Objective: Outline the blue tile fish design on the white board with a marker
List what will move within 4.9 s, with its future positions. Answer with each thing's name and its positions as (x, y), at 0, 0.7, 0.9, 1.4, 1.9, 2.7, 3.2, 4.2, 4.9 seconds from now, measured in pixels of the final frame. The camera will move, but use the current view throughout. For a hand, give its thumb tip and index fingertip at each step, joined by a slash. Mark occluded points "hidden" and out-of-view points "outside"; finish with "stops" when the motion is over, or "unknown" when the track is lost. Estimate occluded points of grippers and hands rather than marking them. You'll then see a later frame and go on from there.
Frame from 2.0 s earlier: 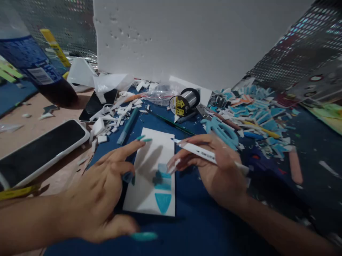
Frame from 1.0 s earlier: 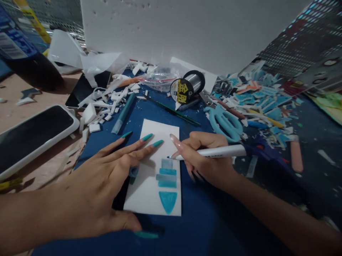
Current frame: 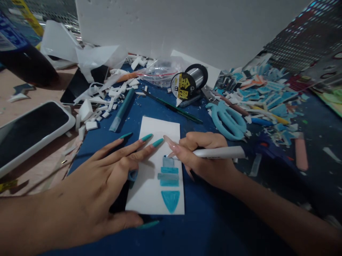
white marker with blue tip: (207, 154) (207, 154) (206, 154) (207, 154) (209, 154) (215, 154) (219, 153) (208, 155) (213, 154)
left hand: (144, 220)/(148, 164) (148, 212)/(149, 163) (145, 213)/(149, 163) stops
right hand: (169, 144)/(201, 161) (168, 144)/(200, 161) (167, 144)/(198, 159) (170, 146)/(203, 159) (173, 145)/(206, 159) (179, 143)/(214, 159) (180, 142)/(215, 162) (168, 148)/(194, 165) (177, 146)/(209, 161)

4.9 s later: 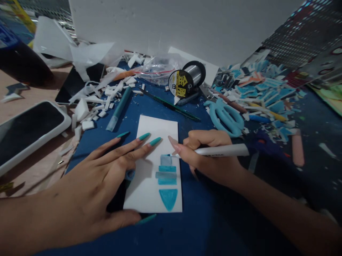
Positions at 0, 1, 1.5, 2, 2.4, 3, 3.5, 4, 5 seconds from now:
white marker with blue tip: (210, 151) (202, 130) (197, 134) (195, 134) (194, 132) (192, 130) (191, 130) (194, 133) (205, 136)
translucent blue marker cap: (130, 175) (130, 171) (128, 167) stops
left hand: (142, 213)/(147, 158) (140, 214)/(147, 164) (143, 211)/(136, 167) (144, 211)/(136, 168) (142, 218)/(135, 168) (147, 205)/(140, 153) (145, 209)/(143, 152) (145, 210)/(141, 151) (143, 209)/(144, 151)
right hand: (175, 145)/(206, 158) (159, 131)/(187, 143) (159, 136)/(189, 145) (159, 135)/(186, 149) (159, 136)/(187, 140) (156, 132)/(184, 146) (150, 132)/(177, 144) (160, 130)/(185, 145) (171, 136)/(202, 144)

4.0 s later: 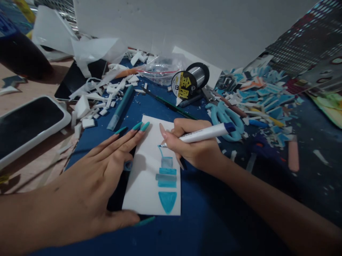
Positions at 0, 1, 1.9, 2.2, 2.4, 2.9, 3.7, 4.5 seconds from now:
white marker with blue tip: (197, 136) (207, 139) (216, 138) (217, 138) (216, 140) (213, 146) (216, 141) (206, 143)
left hand: (144, 211)/(142, 151) (142, 210)/(145, 152) (142, 211)/(137, 166) (141, 213)/(136, 166) (140, 216)/(136, 166) (142, 213)/(143, 151) (144, 210)/(142, 156) (142, 223)/(142, 170)
right hand: (162, 131)/(187, 148) (173, 137)/(204, 148) (181, 132)/(208, 150) (182, 134)/(206, 152) (182, 133)/(207, 151) (179, 139)/(211, 155) (179, 124)/(196, 142) (169, 139)/(192, 153)

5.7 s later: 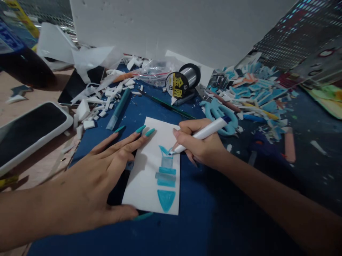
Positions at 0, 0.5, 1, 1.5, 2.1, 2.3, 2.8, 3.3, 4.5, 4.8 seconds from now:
white marker with blue tip: (199, 136) (198, 137) (198, 138) (197, 138) (203, 138) (216, 131) (236, 120) (227, 151) (224, 141) (224, 136)
small white board with blue fish design: (155, 165) (155, 165) (155, 165) (154, 165) (155, 166) (155, 164) (155, 166) (155, 175) (159, 168) (160, 167)
translucent blue marker cap: (130, 165) (130, 165) (130, 165) (129, 166) (130, 166) (128, 164) (131, 172) (131, 190) (127, 179) (127, 180)
left hand: (141, 218)/(141, 165) (139, 218)/(140, 165) (143, 207)/(132, 173) (144, 205)/(132, 172) (138, 209)/(136, 168) (141, 210)/(137, 162) (137, 216)/(139, 169) (137, 229)/(125, 195) (144, 221)/(132, 184) (146, 226)/(133, 183)
right hand: (164, 135)/(192, 148) (163, 139)/(185, 150) (165, 142)/(189, 151) (165, 137)/(187, 151) (169, 134)/(193, 150) (185, 113)/(203, 139) (192, 95)/(211, 124) (199, 135)/(197, 147) (212, 119)/(193, 126) (214, 113)/(197, 121)

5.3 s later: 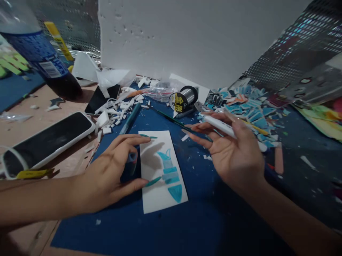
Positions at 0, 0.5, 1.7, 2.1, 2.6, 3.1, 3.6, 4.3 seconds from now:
white marker with blue tip: (221, 127) (201, 117) (200, 159) (197, 159) stops
translucent blue marker cap: (131, 156) (128, 142) (141, 166) stops
left hand: (146, 173)/(147, 150) (150, 170)/(134, 147) (148, 213)/(158, 142) (150, 215)/(162, 143) (147, 215)/(160, 155) (146, 213)/(156, 160) (147, 213)/(156, 150) (147, 212)/(154, 156)
right hand: (229, 113)/(214, 119) (177, 95)/(173, 99) (176, 151)/(191, 160) (176, 151)/(187, 162) (175, 153)/(186, 162) (175, 153)/(186, 162) (177, 150)/(187, 162) (180, 149)/(190, 162)

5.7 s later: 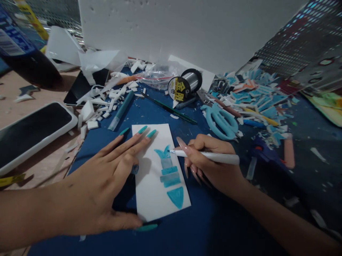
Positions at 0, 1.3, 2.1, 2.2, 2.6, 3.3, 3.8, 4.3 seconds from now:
white marker with blue tip: (205, 156) (204, 156) (199, 158) (202, 158) (208, 154) (219, 149) (227, 151) (183, 172)
small white board with blue fish design: (159, 169) (159, 169) (159, 169) (159, 169) (159, 170) (158, 170) (151, 154) (151, 153)
translucent blue marker cap: (135, 169) (135, 169) (134, 169) (135, 169) (135, 168) (133, 167) (116, 154) (128, 160)
left hand: (141, 221)/(157, 145) (141, 220)/(155, 150) (143, 219)/(148, 157) (143, 216)/(150, 151) (140, 228)/(154, 146) (136, 210)/(152, 139) (121, 171)/(129, 161) (126, 160)/(135, 155)
right hand: (180, 147)/(197, 163) (180, 147)/(195, 164) (175, 149)/(193, 166) (177, 149)/(193, 165) (182, 143)/(201, 160) (192, 132)/(209, 153) (211, 131)/(210, 143) (197, 172)/(185, 167)

